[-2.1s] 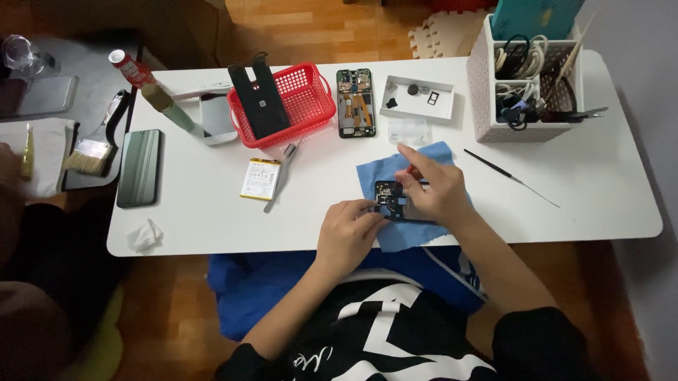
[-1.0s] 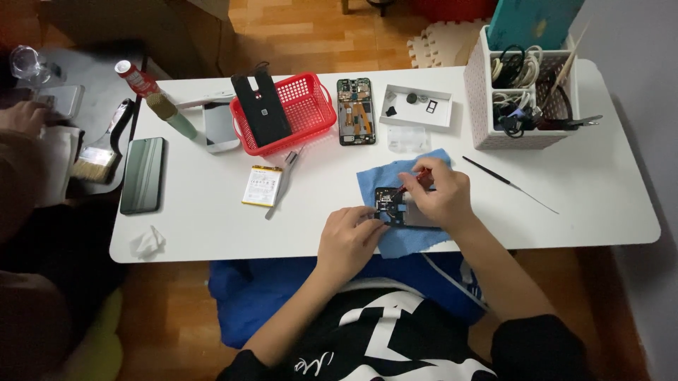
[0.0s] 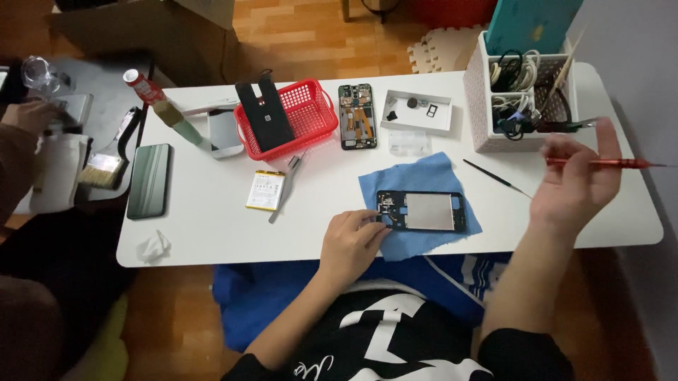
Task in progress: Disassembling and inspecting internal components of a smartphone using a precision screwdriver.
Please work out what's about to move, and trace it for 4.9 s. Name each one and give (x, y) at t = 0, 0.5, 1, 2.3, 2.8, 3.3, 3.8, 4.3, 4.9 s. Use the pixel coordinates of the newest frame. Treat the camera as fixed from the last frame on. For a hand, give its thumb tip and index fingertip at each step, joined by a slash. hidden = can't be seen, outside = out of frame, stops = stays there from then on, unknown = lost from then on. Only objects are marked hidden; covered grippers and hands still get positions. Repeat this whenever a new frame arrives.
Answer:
red precision screwdriver: (606, 163) (563, 148) (543, 151) (547, 148) (529, 165) (540, 168) stops
phone screen assembly with circuit board and orange cables: (357, 116) (357, 116) (357, 116) (357, 116) (357, 116) (357, 116) (357, 116) (360, 110) (342, 162)
left hand: (388, 230)/(382, 227) (388, 230)/(383, 227) (389, 230)/(384, 225) (387, 227)/(381, 225) (388, 227)/(382, 224) (384, 226)/(380, 228) (386, 207)/(371, 191) (383, 145)/(359, 132) (337, 199)/(315, 176)
right hand: (578, 145)/(602, 118) (551, 143)/(550, 172) (516, 163)/(526, 166) (529, 174)/(587, 159) (521, 167)/(543, 160) (429, 237)/(431, 197) (415, 236)/(421, 196) stops

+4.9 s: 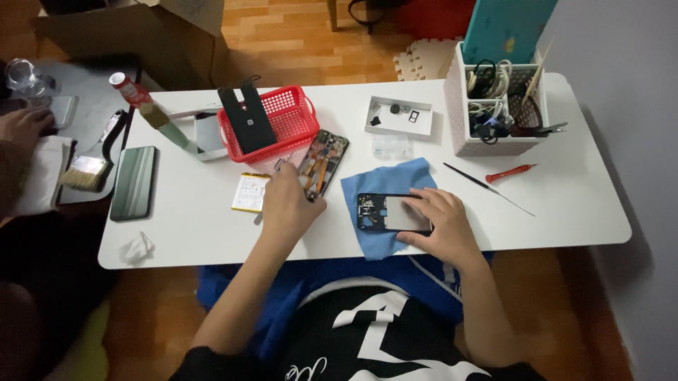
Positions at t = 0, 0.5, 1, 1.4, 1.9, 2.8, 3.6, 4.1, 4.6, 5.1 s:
black phone midframe with silver plate: (399, 213) (399, 213) (399, 212) (399, 212) (400, 211) (500, 206) (499, 203) (495, 201) (499, 189) (424, 209)
phone screen assembly with circuit board and orange cables: (321, 165) (312, 209) (303, 230) (302, 231) (303, 234) (392, 202) (384, 198) (389, 198) (385, 198) (380, 190)
left hand: (317, 202)/(296, 179) (316, 248)/(274, 212) (305, 271)/(271, 243) (301, 274)/(267, 270) (283, 261)/(295, 259) (359, 206)/(361, 216) (342, 186)/(330, 200) (378, 208)/(383, 203) (377, 214)/(378, 214) (387, 222)/(389, 198)
right hand: (393, 236)/(403, 200) (393, 235)/(404, 201) (396, 236)/(402, 199) (396, 234)/(401, 198) (399, 234)/(404, 202) (520, 221)/(500, 213) (520, 224)/(504, 216) (512, 225)/(499, 217) (502, 212)/(497, 206) (407, 230)/(415, 218)

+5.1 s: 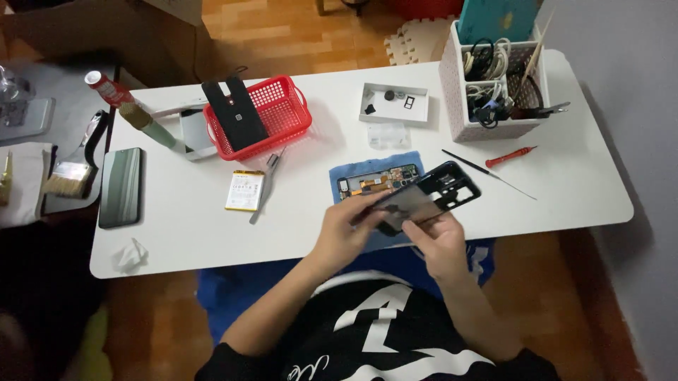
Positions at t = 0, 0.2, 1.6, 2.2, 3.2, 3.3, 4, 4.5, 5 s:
black phone midframe with silver plate: (424, 199) (391, 205) (382, 187) (381, 188) (379, 181) (378, 180) (374, 145) hidden hidden
phone screen assembly with circuit board and orange cables: (377, 183) (377, 183) hidden hidden hidden hidden (373, 154) (347, 129) (355, 128)
left hand: (386, 215)/(387, 190) (358, 206)/(364, 188) (360, 215)/(356, 175) (359, 214)/(354, 178) (354, 204)/(358, 174) (354, 201)/(358, 172) (341, 156)/(338, 152) (295, 107)/(305, 99) (329, 129)/(313, 101)
right hand: (406, 221)/(414, 209) (432, 204)/(461, 167) (420, 182)/(420, 161) (417, 182)/(417, 166) (405, 196)/(406, 162) (405, 193)/(406, 162) (409, 144)/(407, 135) (392, 101)/(381, 104) (401, 109)/(384, 113)

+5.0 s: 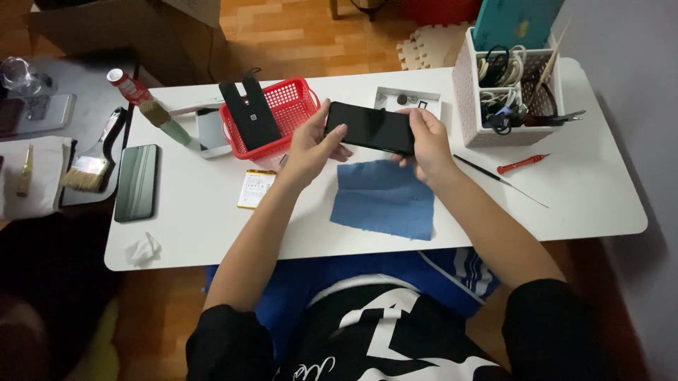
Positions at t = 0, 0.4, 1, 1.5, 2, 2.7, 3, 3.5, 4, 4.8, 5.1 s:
phone screen assembly with circuit board and orange cables: (370, 128) (365, 125) (357, 125) (348, 142) (339, 155) stops
left hand: (344, 128)/(329, 100) (315, 112)/(321, 100) (309, 112)/(319, 111) (304, 113)/(320, 116) (303, 118)/(329, 103) (304, 123)/(323, 104) (301, 128)/(317, 105) (315, 141)/(326, 108) (318, 153)/(345, 124) (313, 152)/(322, 105) (318, 155)/(327, 108)
right hand: (415, 110)/(398, 114) (407, 114)/(388, 112) (401, 128)/(389, 112) (368, 153)/(353, 156) (349, 169)/(345, 160) (331, 187)/(353, 146) (335, 192)/(356, 150) (339, 199)/(357, 158) (339, 203)/(361, 156) (342, 205)/(357, 157) (344, 206)/(358, 158)

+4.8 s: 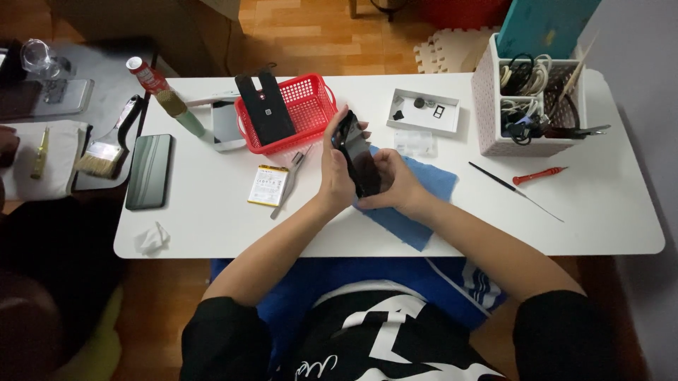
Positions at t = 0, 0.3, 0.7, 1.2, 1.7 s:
left hand: (329, 152)/(341, 105) (334, 156)/(345, 108) (338, 162)/(350, 114) (347, 171)/(354, 120) (357, 182)/(358, 131)

